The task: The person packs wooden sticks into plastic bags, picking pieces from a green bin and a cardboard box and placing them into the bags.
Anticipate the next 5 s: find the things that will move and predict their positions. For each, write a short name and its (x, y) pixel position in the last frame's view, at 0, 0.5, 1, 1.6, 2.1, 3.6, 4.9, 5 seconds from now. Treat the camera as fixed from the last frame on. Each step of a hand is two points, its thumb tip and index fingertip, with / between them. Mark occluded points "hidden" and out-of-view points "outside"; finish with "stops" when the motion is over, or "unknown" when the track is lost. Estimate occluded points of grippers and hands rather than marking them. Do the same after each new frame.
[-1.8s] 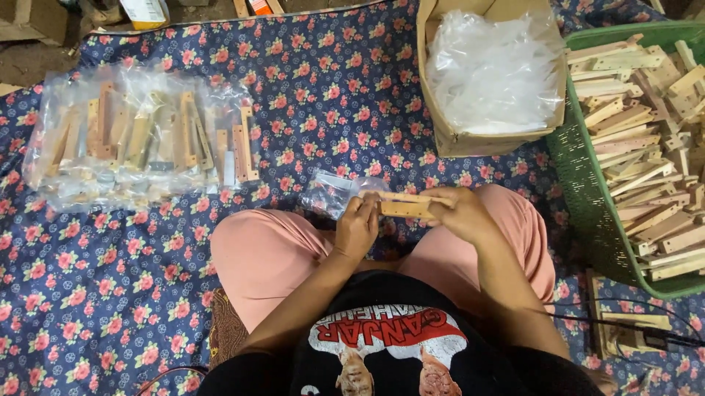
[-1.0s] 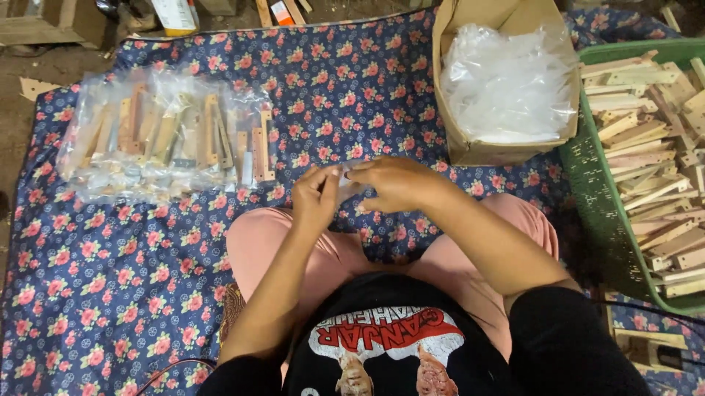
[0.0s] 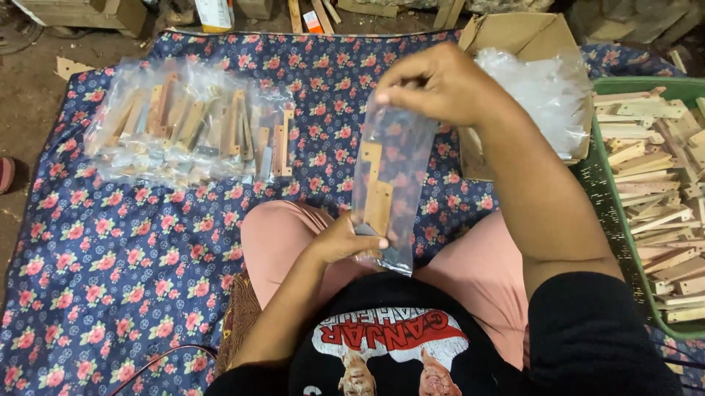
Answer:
clear plastic bag: (391, 181) (383, 168) (382, 186) (379, 180) (372, 178) (276, 106) (279, 133) (279, 133)
pair of wooden sticks: (374, 192) (360, 181) (364, 197) (363, 192) (360, 197) (270, 129) (275, 138) (275, 138)
left hand: (382, 247)/(388, 233) (354, 233)/(368, 202) (354, 244)/(365, 219) (348, 235)/(355, 208) (340, 232)/(343, 211) (278, 162)/(275, 163) (241, 163)/(226, 161) (253, 161)/(238, 155)
right hand: (391, 100)/(380, 93) (432, 78)/(441, 49) (403, 141)/(402, 142) (401, 132)/(398, 132) (394, 147)/(395, 142) (284, 83)/(291, 84) (503, 120)/(512, 102) (467, 133)/(476, 116)

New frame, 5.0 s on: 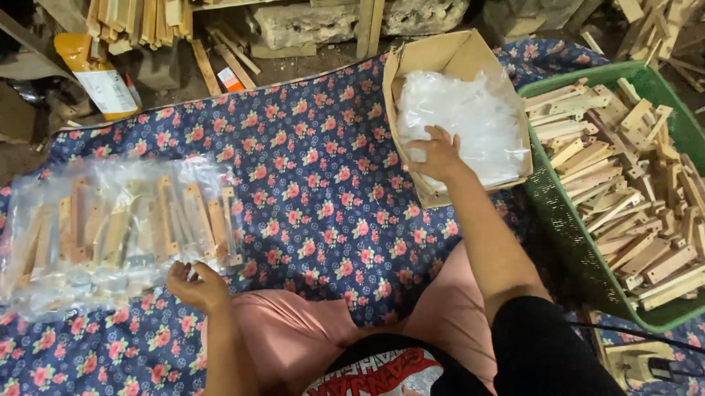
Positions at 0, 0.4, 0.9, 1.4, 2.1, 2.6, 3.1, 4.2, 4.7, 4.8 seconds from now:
clear plastic bag: hidden (445, 136) (372, 278) (372, 261) (384, 268) (374, 233) (380, 233) (369, 232) (336, 254) (331, 264)
pair of wooden sticks: hidden hidden hidden hidden hidden hidden (673, 162) (617, 128) (386, 245) (376, 255)
left hand: (194, 264)/(175, 265) (244, 262)/(234, 255) (370, 275)/(367, 265) (354, 275)/(364, 271) (370, 264)/(359, 259) (358, 239)/(357, 217) (370, 240)/(362, 234) (354, 231)/(351, 223) (322, 248)/(323, 240) (314, 249)/(317, 243)
right hand: (406, 167)/(409, 147) (437, 116)/(438, 119) (368, 256)/(362, 263) (373, 275)/(378, 274) (407, 270)/(413, 267) (601, 209)/(614, 214) (630, 180)/(636, 185) (601, 163)/(605, 157) (425, 257)/(409, 242) (416, 261)/(398, 250)

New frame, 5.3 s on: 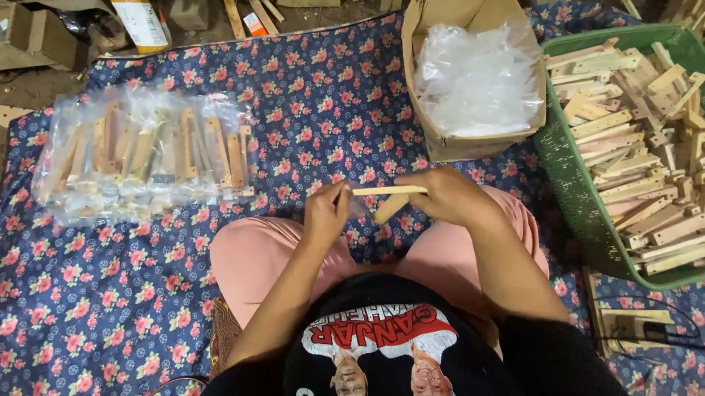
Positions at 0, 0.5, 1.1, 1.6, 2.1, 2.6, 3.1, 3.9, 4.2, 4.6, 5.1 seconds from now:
clear plastic bag: (356, 207) (365, 204) (369, 216) (355, 212) (341, 178) (352, 176) (359, 183) (370, 184) (322, 187) (348, 185) (344, 190)
pair of wooden sticks: (392, 197) (395, 192) (391, 190) (359, 203) (341, 181) (339, 188) (348, 198) (354, 206) (321, 217) (324, 212) (325, 220)
left hand: (348, 190)/(352, 185) (355, 204)/(358, 188) (364, 210)/(368, 196) (346, 195)/(356, 186) (321, 186)/(314, 147) (324, 207)/(327, 191) (336, 229)/(333, 211) (369, 241)/(364, 234) (346, 240)/(342, 233) (332, 248)/(328, 248) (325, 255)/(320, 252)
right hand: (416, 196)/(395, 184) (418, 189)/(405, 176) (413, 185)/(398, 169) (369, 210)/(359, 200) (350, 186)/(352, 183) (378, 127)/(372, 117) (382, 147)/(380, 143) (323, 96)/(316, 85) (327, 170)/(325, 138) (360, 91)/(362, 78) (330, 104)/(332, 94)

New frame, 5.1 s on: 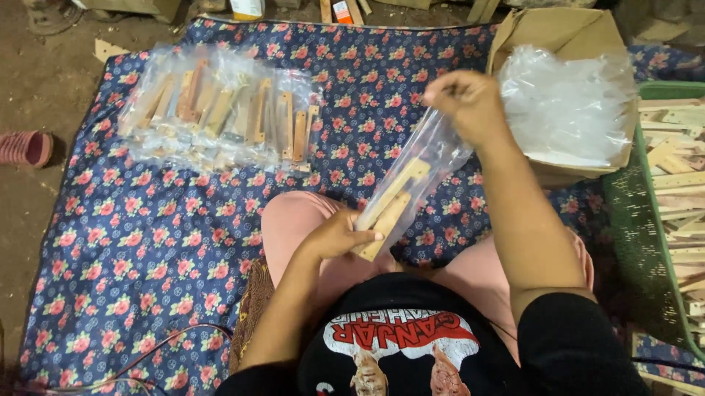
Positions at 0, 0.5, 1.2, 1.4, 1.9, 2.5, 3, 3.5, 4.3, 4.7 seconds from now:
clear plastic bag: (413, 185) (373, 175) (301, 111) (303, 117) (296, 127) (291, 119) stops
pair of wooden sticks: (389, 209) (356, 201) (298, 123) (296, 120) (292, 133) (287, 120) stops
clear plastic bag: hidden hidden hidden hidden hidden hidden hidden (583, 106) (520, 217) (484, 211)
left hand: (375, 243)/(370, 240) (348, 229)/(345, 228) (297, 149)/(280, 154) (299, 151)/(281, 156) (292, 147)/(265, 156) (276, 148)/(248, 158) (362, 168)/(329, 143) (381, 185)/(360, 158) (508, 162)/(506, 128) (464, 171)/(460, 161)
right hand: (425, 99)/(430, 89) (450, 57)/(452, 54) (300, 116)/(308, 107) (313, 119)/(318, 116) (292, 138)/(293, 115) (517, 56)/(519, 56) (530, 87)/(530, 88) (584, 96)/(596, 100) (548, 216)/(545, 215) (512, 208)/(512, 205)

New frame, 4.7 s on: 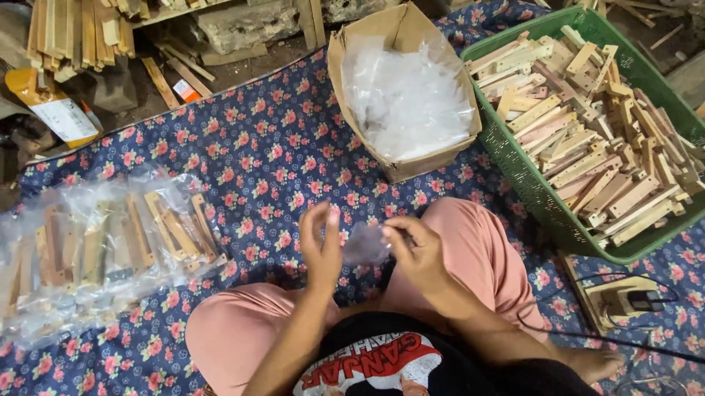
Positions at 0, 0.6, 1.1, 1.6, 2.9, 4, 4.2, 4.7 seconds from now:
clear plastic bag: (365, 244) (360, 258) (370, 248) (357, 259) (332, 201) (337, 213) (314, 228) (279, 259)
pinkish wooden stick: hidden hidden hidden hidden hidden (582, 119) (543, 135) (297, 248)
pale L-shaped wooden stick: hidden hidden hidden hidden (593, 123) (565, 119) (514, 155) (329, 208)
left hand: (333, 214)/(328, 203) (330, 262)/(323, 255) (337, 283)/(335, 278) (345, 254)/(343, 248) (307, 186)/(308, 181) (319, 213)/(317, 205) (292, 223)/(293, 216) (256, 250)/(257, 241)
right hand: (385, 229)/(384, 226) (335, 283)/(338, 276) (350, 274)/(349, 274) (370, 260)/(363, 245) (568, 142)/(578, 141) (566, 117)/(589, 123) (521, 149)/(534, 133) (328, 243)/(334, 240)

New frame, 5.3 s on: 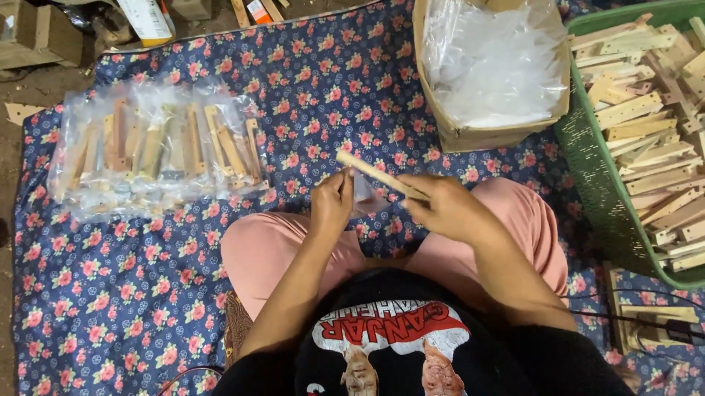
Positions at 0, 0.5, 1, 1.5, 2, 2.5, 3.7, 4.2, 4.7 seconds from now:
clear plastic bag: (363, 196) (371, 195) (370, 196) (359, 186) (373, 174) (304, 129) (288, 177) (299, 186) (315, 185)
pinkish wooden stick: (365, 201) hidden hidden hidden (367, 180) (322, 162) (321, 196) (326, 202) (326, 200)
pale L-shaped wooden stick: (382, 176) (417, 190) (371, 182) (368, 168) (365, 151) (298, 124) (293, 176) (293, 185) (306, 187)
left hand: (350, 173)/(353, 179) (362, 171)/(364, 167) (365, 169)/(371, 169) (349, 161)/(354, 155) (377, 194)/(378, 190) (350, 176)/(344, 173) (288, 179)/(294, 171) (285, 180)/(290, 167) (273, 182)/(278, 180)
right hand: (407, 205)/(398, 182) (467, 200)/(447, 192) (378, 189)/(372, 185) (379, 191)/(374, 188) (336, 132)/(337, 128) (378, 182)/(379, 178) (370, 190)/(371, 180) (373, 184)/(362, 182) (379, 174)/(372, 169)

